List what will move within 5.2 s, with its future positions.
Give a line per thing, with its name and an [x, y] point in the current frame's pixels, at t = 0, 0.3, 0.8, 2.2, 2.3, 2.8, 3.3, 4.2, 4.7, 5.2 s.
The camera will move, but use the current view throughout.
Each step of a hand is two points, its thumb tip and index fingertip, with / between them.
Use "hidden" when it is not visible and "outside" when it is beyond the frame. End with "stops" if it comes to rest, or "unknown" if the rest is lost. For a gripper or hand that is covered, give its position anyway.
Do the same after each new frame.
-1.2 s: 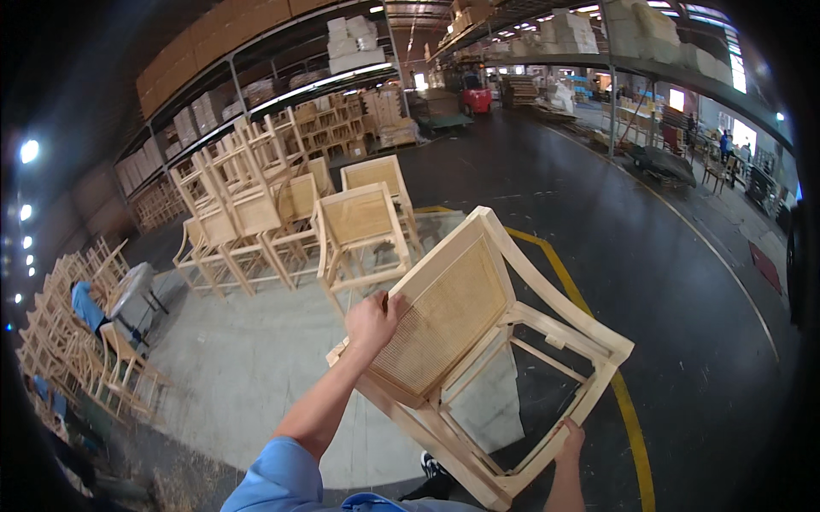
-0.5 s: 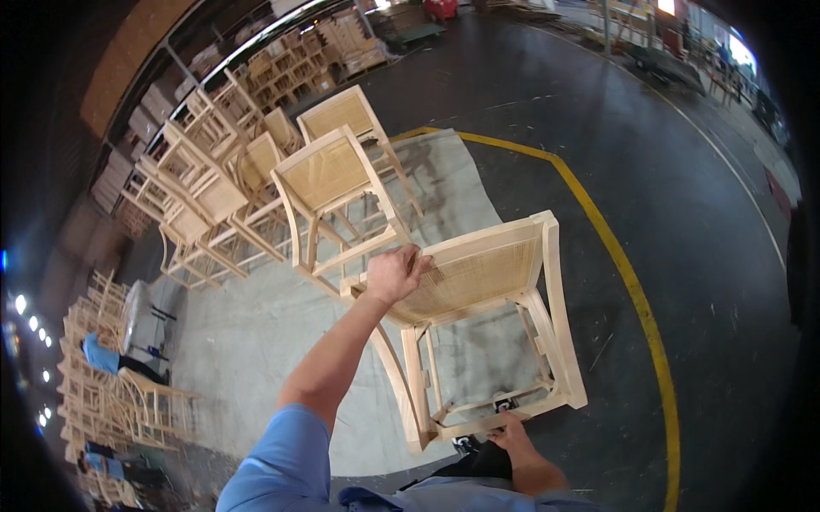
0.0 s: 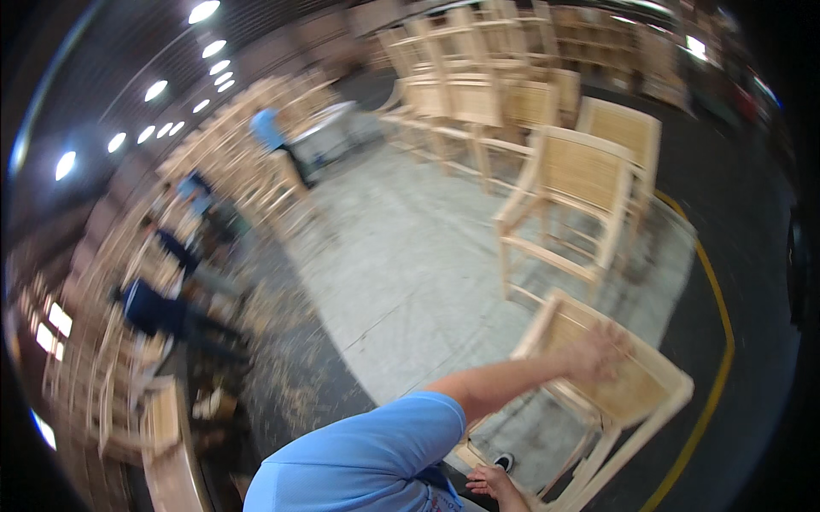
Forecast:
wooden armchair frame with cane back: [138, 416] [138, 416] [138, 416] [138, 416] [138, 416] [139, 396] [135, 398] [131, 430] [130, 449] [128, 454]
left hand: [616, 380]/[633, 347] [433, 448]/[434, 445] [277, 509]/outside [181, 460]/[187, 461] [176, 455]/[183, 454] [173, 442]/[176, 431] [169, 441]/[173, 433] [159, 481]/[165, 472] [169, 506]/[174, 497] [170, 498]/[179, 495]
right hand: [479, 465]/[475, 468] [506, 445]/[507, 446] [353, 471]/[359, 470] [202, 405]/[206, 408] [191, 397]/[194, 400] [150, 368]/[151, 364] [145, 364]/[147, 360] [128, 398]/[129, 397] [137, 415]/[137, 412] [142, 404]/[143, 401]

